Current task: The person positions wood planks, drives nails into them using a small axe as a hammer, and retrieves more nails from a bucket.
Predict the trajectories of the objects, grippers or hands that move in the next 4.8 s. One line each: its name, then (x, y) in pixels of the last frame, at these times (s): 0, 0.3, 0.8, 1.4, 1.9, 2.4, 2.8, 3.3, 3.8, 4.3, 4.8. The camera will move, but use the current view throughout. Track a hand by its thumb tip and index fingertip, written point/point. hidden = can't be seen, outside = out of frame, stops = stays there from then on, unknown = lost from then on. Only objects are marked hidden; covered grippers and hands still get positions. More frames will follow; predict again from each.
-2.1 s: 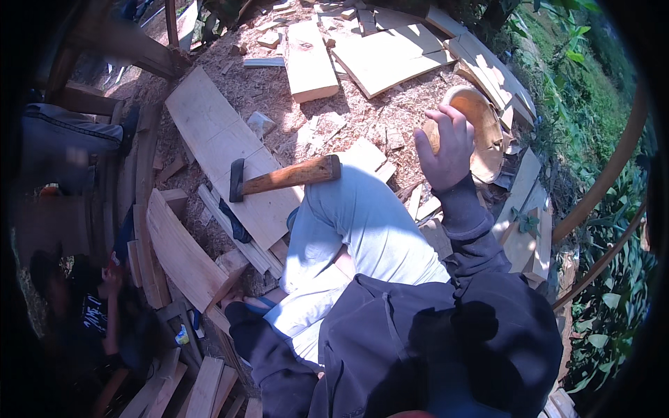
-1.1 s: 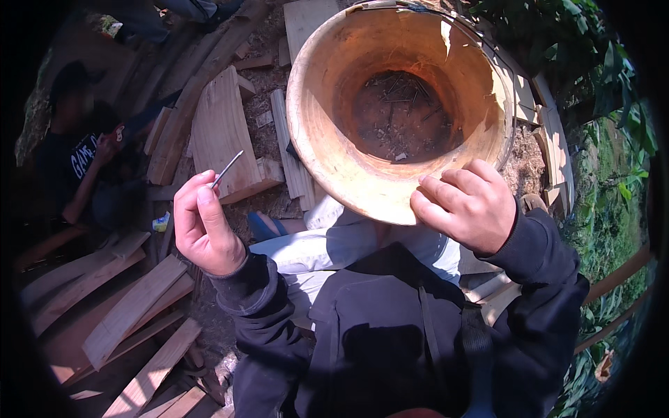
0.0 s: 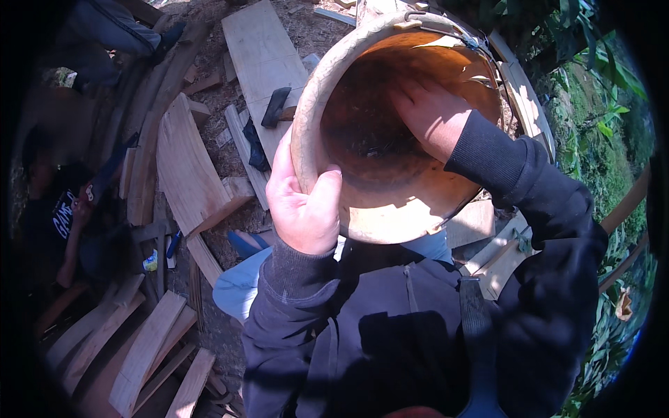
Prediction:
orange plastic bucket: (397, 127) (407, 130) (412, 132) (412, 135) (422, 130) (224, 183) (224, 369) (229, 372) stops
metal nail: hidden hidden hidden hidden (381, 129) hidden hidden hidden hidden (313, 247) (278, 217)
left hand: (332, 172)/(307, 117) (340, 173)/(318, 115) (347, 171)/(330, 109) (349, 172)/(335, 110) (361, 163)/(351, 104) (200, 258)/(169, 221) (253, 390)/(246, 397) (247, 371)/(255, 390) (325, 252)/(304, 238) (313, 247)/(312, 240) (282, 220)/(284, 207)
right hand: (415, 110)/(394, 86) (431, 114)/(410, 104) (421, 142)/(407, 131) (404, 131)/(409, 132) (391, 122)/(388, 122) (504, 88)/(490, 81) (347, 54)/(334, 51) (356, 88)/(350, 79) (335, 219)/(333, 218) (318, 252)/(316, 241) (287, 218)/(284, 211)

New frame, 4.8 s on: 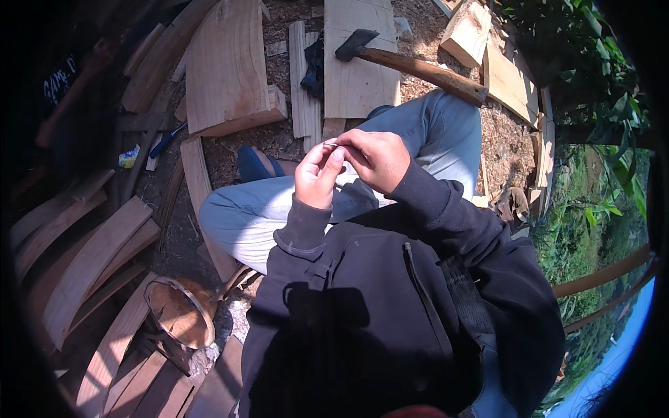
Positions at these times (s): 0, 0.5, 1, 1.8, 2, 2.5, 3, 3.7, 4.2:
metal nail: (334, 145) hidden hidden hidden hidden hidden (230, 90) (261, 94) (266, 94)
left hand: (338, 151)/(339, 139) (210, 101)/(210, 97) (199, 112)/(200, 117) unknown
right hand: (348, 150)/(348, 142) (285, 106)/(282, 93) (276, 91)/(287, 75) (197, 51)/(195, 48) (84, 338)/(97, 295) (271, 290)/(273, 268) (408, 77)/(414, 53) (404, 73)/(412, 58) (410, 75)/(415, 61)

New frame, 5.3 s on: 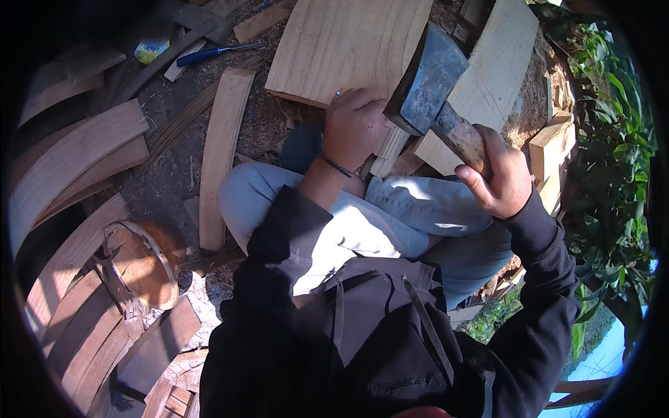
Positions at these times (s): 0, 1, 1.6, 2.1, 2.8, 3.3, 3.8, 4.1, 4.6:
small axe with wooden handle: (460, 136) (521, 134) (451, 145) (548, 117) (462, 132) (581, 146) (560, 151) (596, 129) (547, 141)
left hand: (382, 115)/(382, 111) (345, 43)/(323, 14) (356, 37)/(331, 9) (348, 39)/(324, 14) (340, 39)/(325, 12) (336, 35)/(320, 9) stops
right hand: (457, 168)/(471, 128) (480, 171)/(497, 119) (449, 169)/(472, 141) (500, 148)/(505, 119) (455, 163)/(474, 137) (535, 179)/(534, 128) (505, 188)/(506, 126) (590, 157)/(558, 91) (498, 168)/(501, 133)

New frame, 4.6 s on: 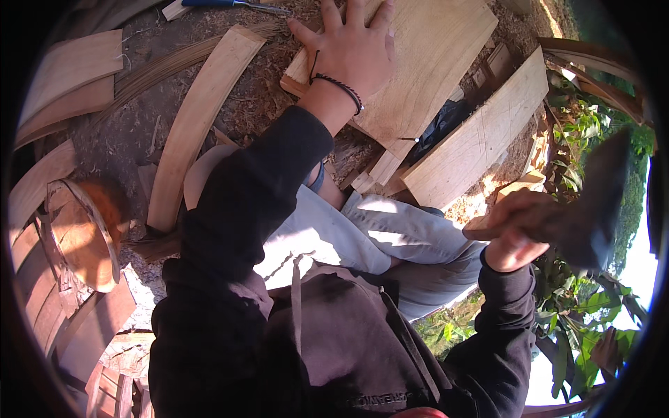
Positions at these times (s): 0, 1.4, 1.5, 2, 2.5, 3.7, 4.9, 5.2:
small axe with wooden handle: (549, 223) (470, 115) (425, 153) (436, 140) (472, 132) (542, 377) (511, 329) (509, 324)
left hand: (389, 34)/outside (346, 135)/(362, 68) (339, 135)/(346, 68) (339, 131)/(351, 66) (334, 116)/(348, 57) (124, 98)/(159, 56) (381, 57)/(375, 22) (380, 57)/(373, 18)
right hand: (514, 241)/(516, 203) (461, 128)/(467, 125) (430, 156)/(437, 148) (434, 154)/(444, 149) (474, 138)/(488, 129) (575, 401)/(594, 376) (552, 335)/(569, 305) (547, 333)/(564, 293)

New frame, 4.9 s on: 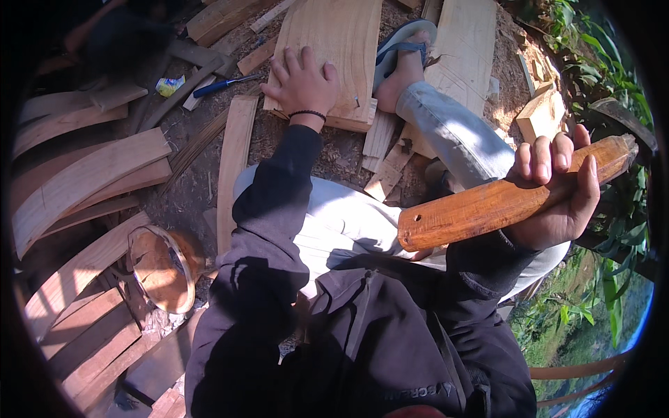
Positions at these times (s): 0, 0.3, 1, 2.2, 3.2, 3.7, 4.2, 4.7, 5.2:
small axe with wooden handle: (533, 193) (529, 190) (411, 133) (408, 104) (451, 19) (434, 63) (419, 91) (424, 38) (409, 112)
left hand: (324, 66)/(305, 48) (325, 66)/(303, 46) (318, 67)/(307, 46) (317, 63)/(304, 42) (307, 65)/(298, 47) (303, 64)/(287, 48) (299, 64)/(282, 50) (305, 67)/(282, 51) (310, 63)/(287, 46)
right hand: (593, 171)/(578, 119) (580, 169)/(566, 117) (416, 162)/(423, 124) (421, 134)/(432, 106) (419, 63)/(435, 42) (426, 89)/(433, 68) (412, 119)/(406, 106) (401, 64)/(409, 45) (405, 121)/(412, 107)

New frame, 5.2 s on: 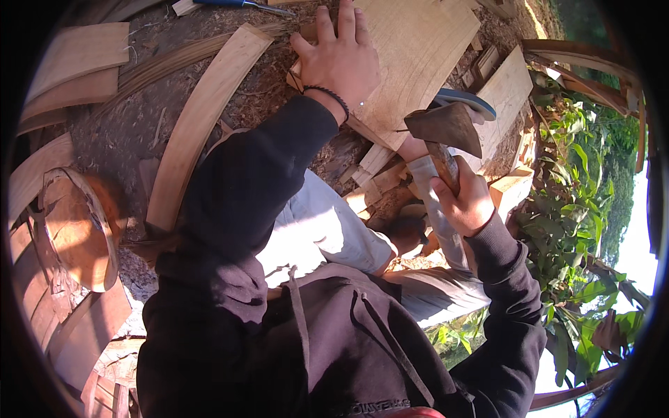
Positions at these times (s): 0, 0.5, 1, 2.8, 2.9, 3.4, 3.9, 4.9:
small axe with wooden handle: (444, 165) (469, 166) (565, 193) (552, 203) (446, 175) (436, 222) (411, 161) (423, 145)
left hand: (369, 45)/(356, 9) (365, 40)/(352, 5) (358, 43)/(343, 7) (371, 42)/(353, 6) (364, 44)/(345, 10) (365, 39)/(344, 5) (346, 129)/(375, 74) (341, 120)/(358, 61)
right hand: (438, 173)/(447, 161) (462, 187)/(471, 171) (573, 179)/(554, 159) (499, 189)/(492, 179) (434, 189)/(442, 190) (418, 227)/(417, 218) (409, 168)/(405, 159) (421, 144)/(422, 138)

